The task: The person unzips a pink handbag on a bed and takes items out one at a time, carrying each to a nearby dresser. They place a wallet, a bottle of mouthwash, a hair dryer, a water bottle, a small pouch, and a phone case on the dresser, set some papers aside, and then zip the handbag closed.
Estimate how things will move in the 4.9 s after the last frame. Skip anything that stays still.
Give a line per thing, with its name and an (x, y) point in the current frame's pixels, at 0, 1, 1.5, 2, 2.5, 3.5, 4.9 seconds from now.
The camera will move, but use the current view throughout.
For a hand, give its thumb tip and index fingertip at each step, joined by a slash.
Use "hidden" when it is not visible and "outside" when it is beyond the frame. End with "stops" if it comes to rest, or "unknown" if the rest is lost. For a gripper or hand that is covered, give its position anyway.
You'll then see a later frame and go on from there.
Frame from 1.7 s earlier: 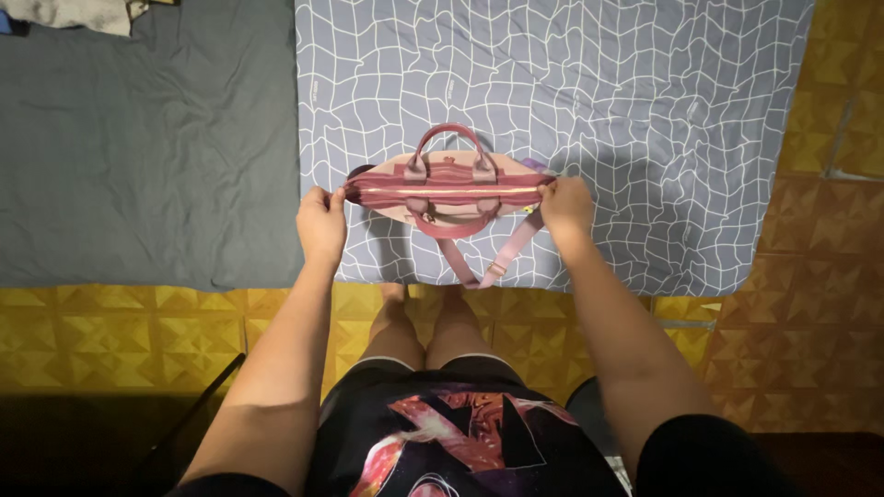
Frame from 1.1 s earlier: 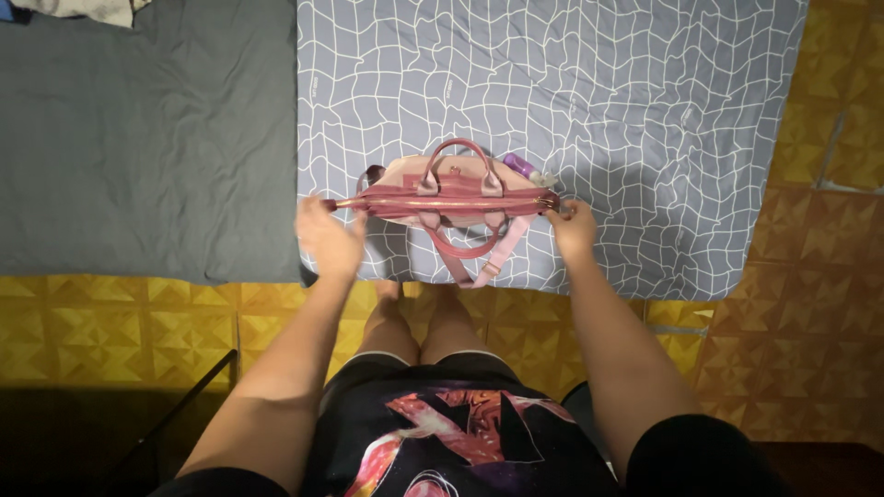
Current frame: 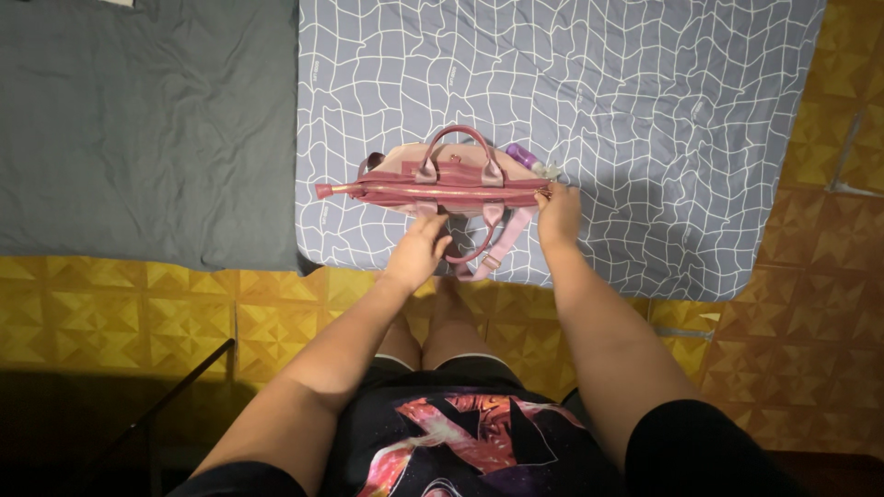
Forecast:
left hand: (446, 242)/(444, 217) (353, 189)/(337, 178) (342, 188)/(342, 180) (345, 192)/(349, 182) (357, 191)/(348, 166) (413, 146)/(435, 122) (399, 212)/(392, 195)
right hand: (538, 195)/(550, 187) (490, 187)/(502, 186) (446, 180)/(463, 182) (355, 181)/(367, 185) (418, 190)/(420, 191) (472, 257)/(459, 237) (493, 193)/(484, 177)

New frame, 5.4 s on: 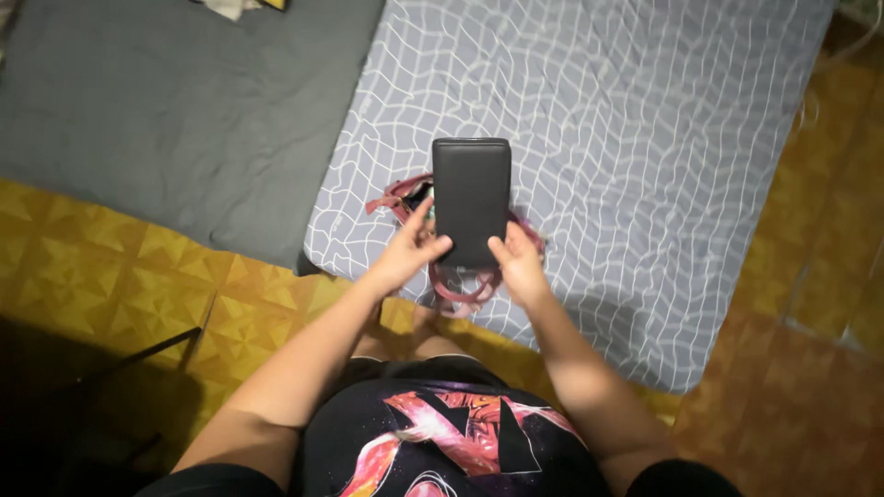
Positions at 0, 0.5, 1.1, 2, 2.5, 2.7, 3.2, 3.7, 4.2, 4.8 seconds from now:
black wallet: (471, 202) (392, 232) (33, 452) outside outside outside outside outside outside outside
left hand: (445, 244)/(433, 200) (400, 284)/(379, 225) (115, 488)/(53, 429) outside outside outside outside outside outside outside
right hand: (489, 237)/(484, 220) (421, 270)/(425, 219) (142, 420)/(119, 358) outside outside outside outside outside outside outside

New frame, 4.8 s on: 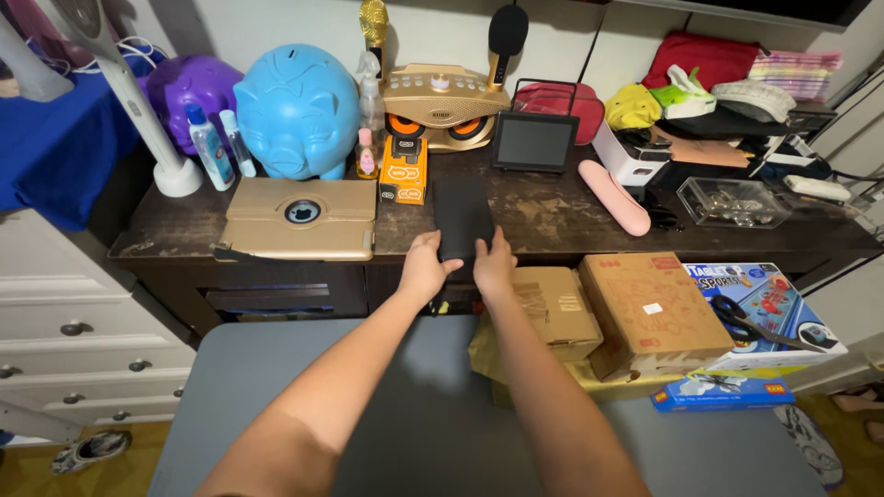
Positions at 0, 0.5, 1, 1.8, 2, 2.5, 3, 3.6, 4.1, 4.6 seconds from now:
left hand: (460, 264)/(436, 229) (458, 275)/(434, 242) (342, 454)/(312, 417) outside outside unknown
right hand: (480, 241)/(500, 226) (467, 259)/(493, 237) (366, 426)/(376, 399) outside outside unknown

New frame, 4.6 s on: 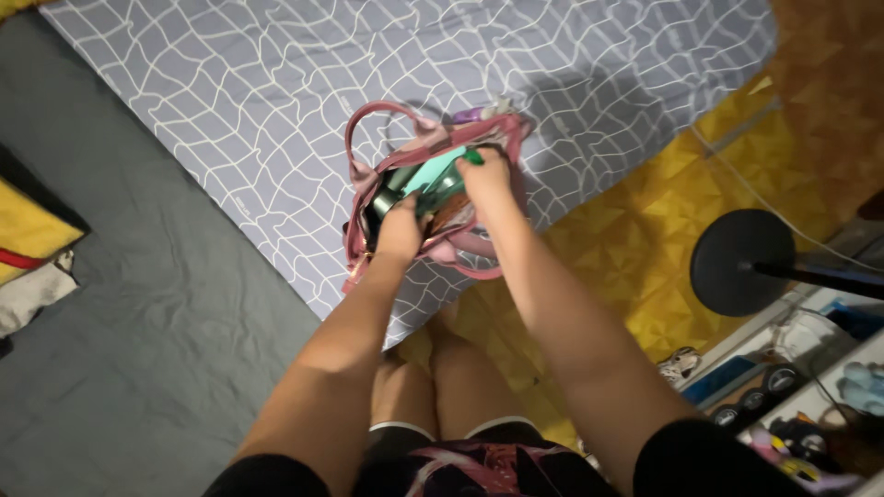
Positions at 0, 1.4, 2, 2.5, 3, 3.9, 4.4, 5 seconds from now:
green isopropyl alcohol bottle: (442, 185) outside outside outside outside outside outside hidden
left hand: (428, 217)/(417, 190) outside outside outside outside outside outside outside
right hand: (455, 160)/(464, 153) outside outside outside outside outside outside outside

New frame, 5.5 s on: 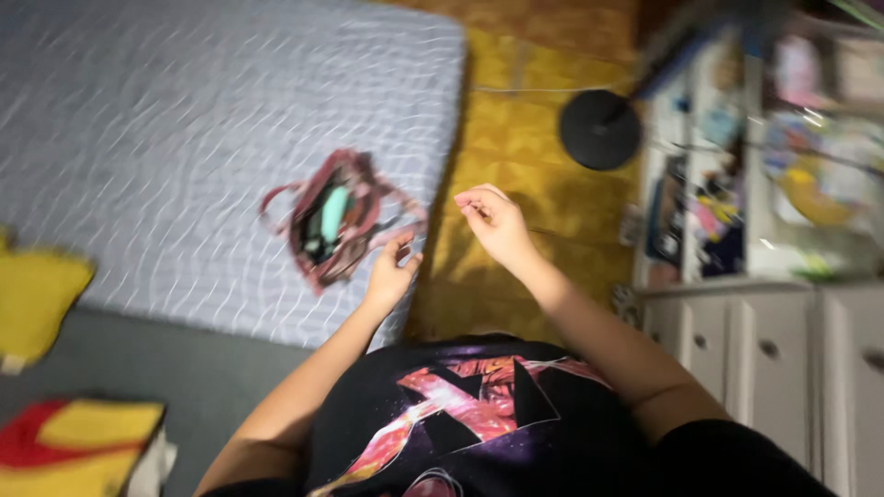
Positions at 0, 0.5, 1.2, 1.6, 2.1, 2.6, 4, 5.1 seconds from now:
pink handbag: (336, 218) (336, 218) (350, 225) (353, 225) (349, 220) (342, 217) stops
dark green handheld fan: (315, 237) (315, 237) (312, 236) (317, 241) (306, 199) (311, 168) outside outside
left hand: (420, 255)/(411, 235) (334, 252)/(322, 241) (332, 249)/(331, 249) (330, 250)/(330, 250) (325, 239)/(320, 236) (350, 239)/(346, 205) (842, 430)/(844, 442) outside
right hand: (465, 206)/(458, 200) (353, 206)/(346, 204) (337, 225)/(317, 220) (322, 229)/(315, 229) (327, 219)/(320, 201) (322, 191)/(312, 182) outside outside

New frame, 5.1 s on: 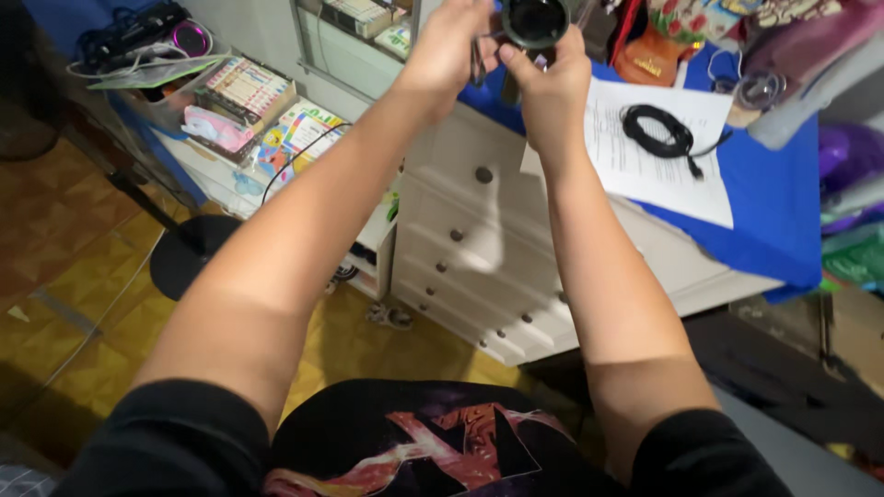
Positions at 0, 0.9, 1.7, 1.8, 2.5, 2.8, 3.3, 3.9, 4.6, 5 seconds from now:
dark green handheld fan: (530, 36) (541, 13) (542, 14) (538, 18) (530, 12) hidden hidden hidden hidden hidden
left hand: outside/(502, 4) (506, 45)/outside (513, 74)/(501, 15) (514, 67)/outside (324, 257)/(284, 229) (192, 405)/(126, 399) outside outside outside outside
right hand: (507, 48)/(523, 27) (520, 20)/(534, 8) (517, 48)/(548, 17) (524, 55)/(557, 28) (317, 235)/(311, 199) (158, 385)/(128, 364) outside outside outside outside

